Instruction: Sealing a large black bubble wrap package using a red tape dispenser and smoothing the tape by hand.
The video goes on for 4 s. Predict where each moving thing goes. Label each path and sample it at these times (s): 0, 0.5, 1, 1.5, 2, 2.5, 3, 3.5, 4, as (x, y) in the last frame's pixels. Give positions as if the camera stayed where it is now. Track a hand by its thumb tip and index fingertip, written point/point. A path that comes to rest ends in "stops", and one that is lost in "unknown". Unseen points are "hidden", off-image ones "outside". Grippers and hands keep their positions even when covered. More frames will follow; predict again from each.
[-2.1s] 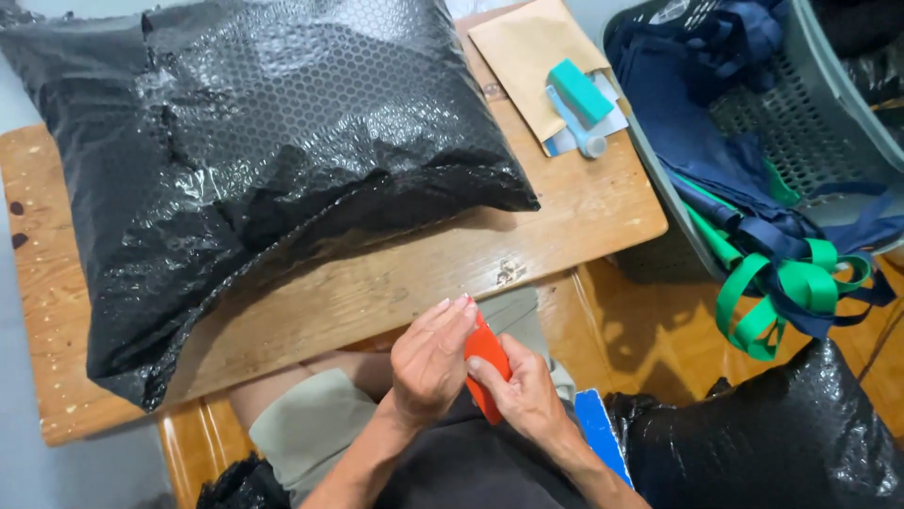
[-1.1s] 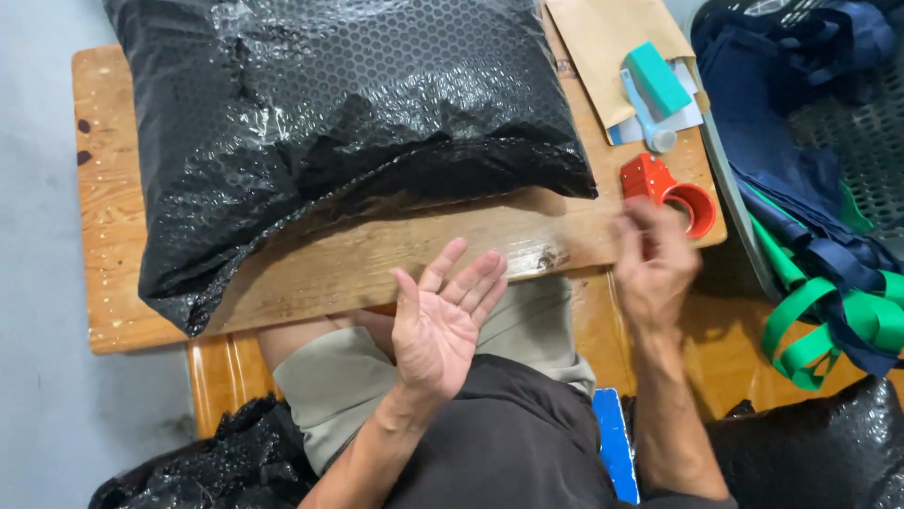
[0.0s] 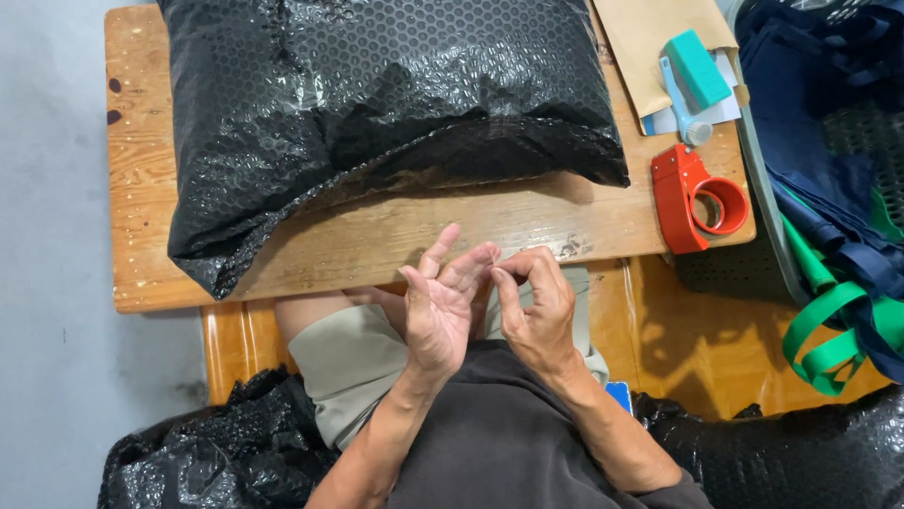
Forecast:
strip of clear tape: (493, 264) (513, 252) (510, 249) (500, 252) (495, 257) (486, 268) (465, 296) (492, 251) (400, 159)
left hand: (396, 269)/(453, 226) (403, 310)/(453, 223) (437, 319)/(440, 217) (381, 281)/(427, 209) (386, 277)/(434, 211) (368, 273)/(426, 211) (345, 250)/(407, 204) (347, 214)/(307, 195) (303, 164)/(295, 160)
right hand: (493, 265)/(495, 267) (503, 254)/(509, 230) (502, 252)/(498, 255) (496, 260)/(517, 237) (493, 254)/(507, 249) (488, 272)/(490, 271) (472, 302)/(490, 278) (480, 233)/(511, 179) (404, 159)/(406, 96)

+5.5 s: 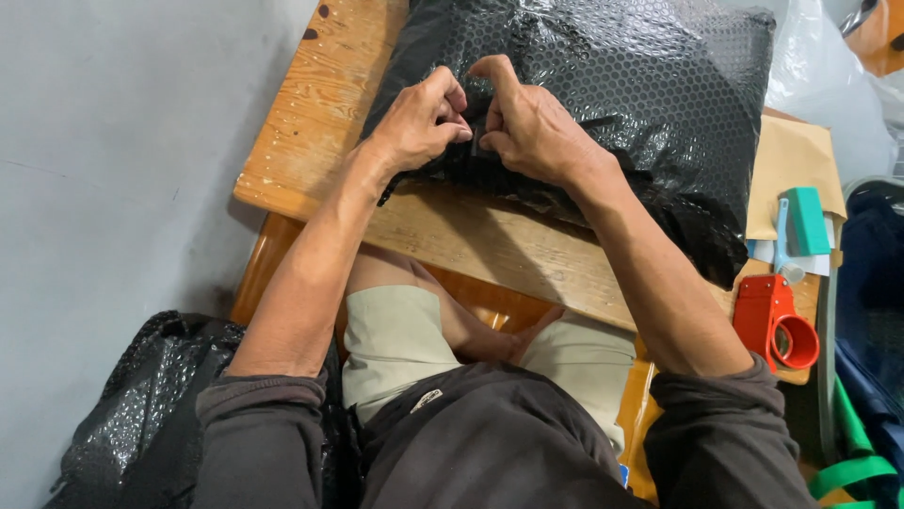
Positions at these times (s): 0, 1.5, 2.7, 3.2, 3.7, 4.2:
left hand: (459, 134)/(456, 110) (466, 146)/(451, 105) (460, 135)/(454, 110) (473, 132)/(455, 110) (469, 102)/(446, 86) (477, 99)/(442, 87)
right hand: (495, 141)/(480, 73) (481, 125)/(512, 58) (479, 142)/(508, 69) (482, 140)/(515, 76) (500, 130)/(528, 50) (478, 103)/(519, 75)

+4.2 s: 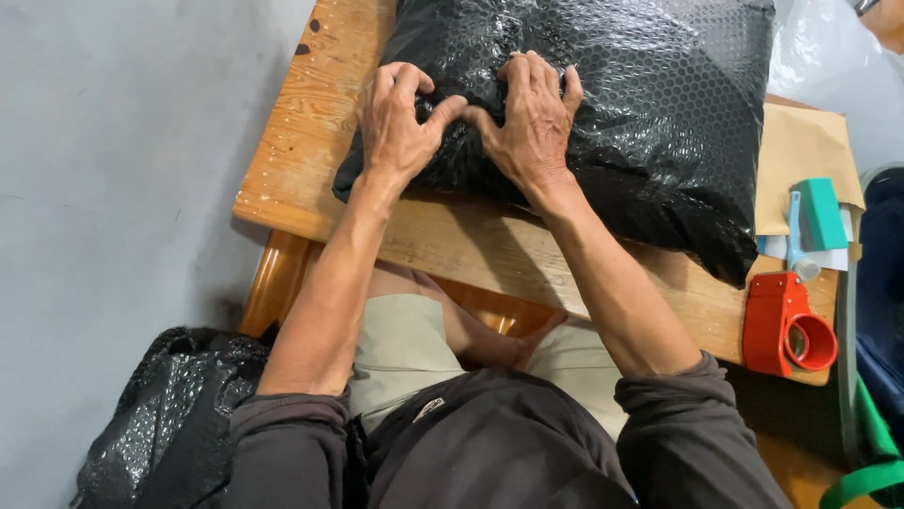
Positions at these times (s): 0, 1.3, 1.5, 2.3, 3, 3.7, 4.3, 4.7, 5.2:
large black bubble wrap package: (586, 107) (582, 97) (579, 98) (572, 107) (581, 117) (578, 119) (576, 122) (573, 127) (564, 122)
left hand: (463, 103)/(428, 93) (452, 146)/(428, 99) (440, 145)/(423, 104) (358, 178)/(366, 123) (352, 196)/(336, 175) (343, 187)/(334, 169) (332, 180)/(313, 169) (335, 189)/(336, 178) (332, 195)/(335, 164)
right hand: (465, 106)/(504, 76) (492, 154)/(499, 88) (519, 155)/(501, 86) (661, 264)/(737, 216) (681, 298)/(715, 296) (673, 289)/(691, 296) (699, 287)/(711, 290) (695, 287)/(699, 291) (684, 286)/(699, 287)

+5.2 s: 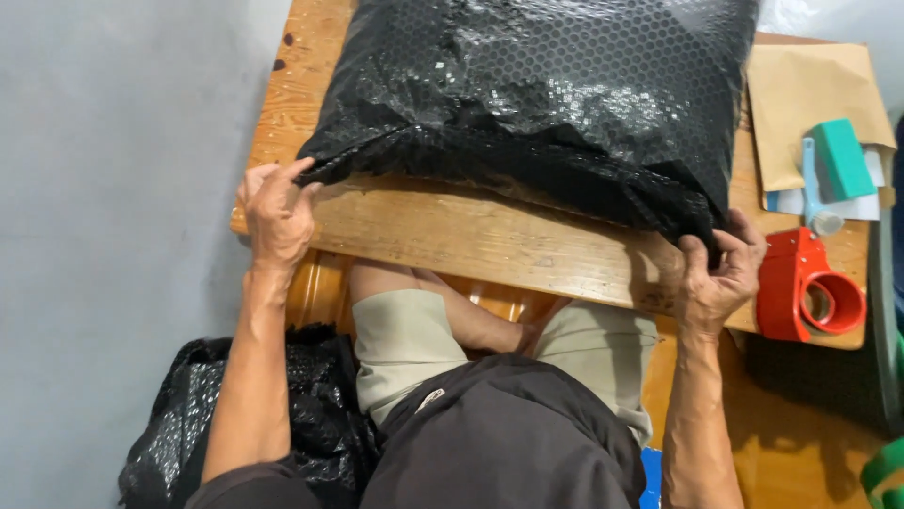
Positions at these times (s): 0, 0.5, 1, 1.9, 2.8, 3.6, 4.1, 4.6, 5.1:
large black bubble wrap package: (530, 85) (529, 76) (547, 74) (537, 75) stops
left hand: (317, 193)/(311, 163) (588, 234)/(597, 203) (682, 244)/(690, 232) (669, 237)/(666, 231) (650, 187)/(628, 179) (662, 209)/(636, 124) (664, 214)/(642, 125) (664, 220)/(637, 125) (695, 255)/(724, 223)
right hand: (688, 241)/(703, 240) (676, 244)/(701, 245) (669, 254)/(697, 256) (674, 252)/(702, 248) (677, 241)/(703, 219) (653, 253)/(690, 226) (663, 278)/(700, 228) (666, 285)/(687, 231) (664, 284)/(697, 236)

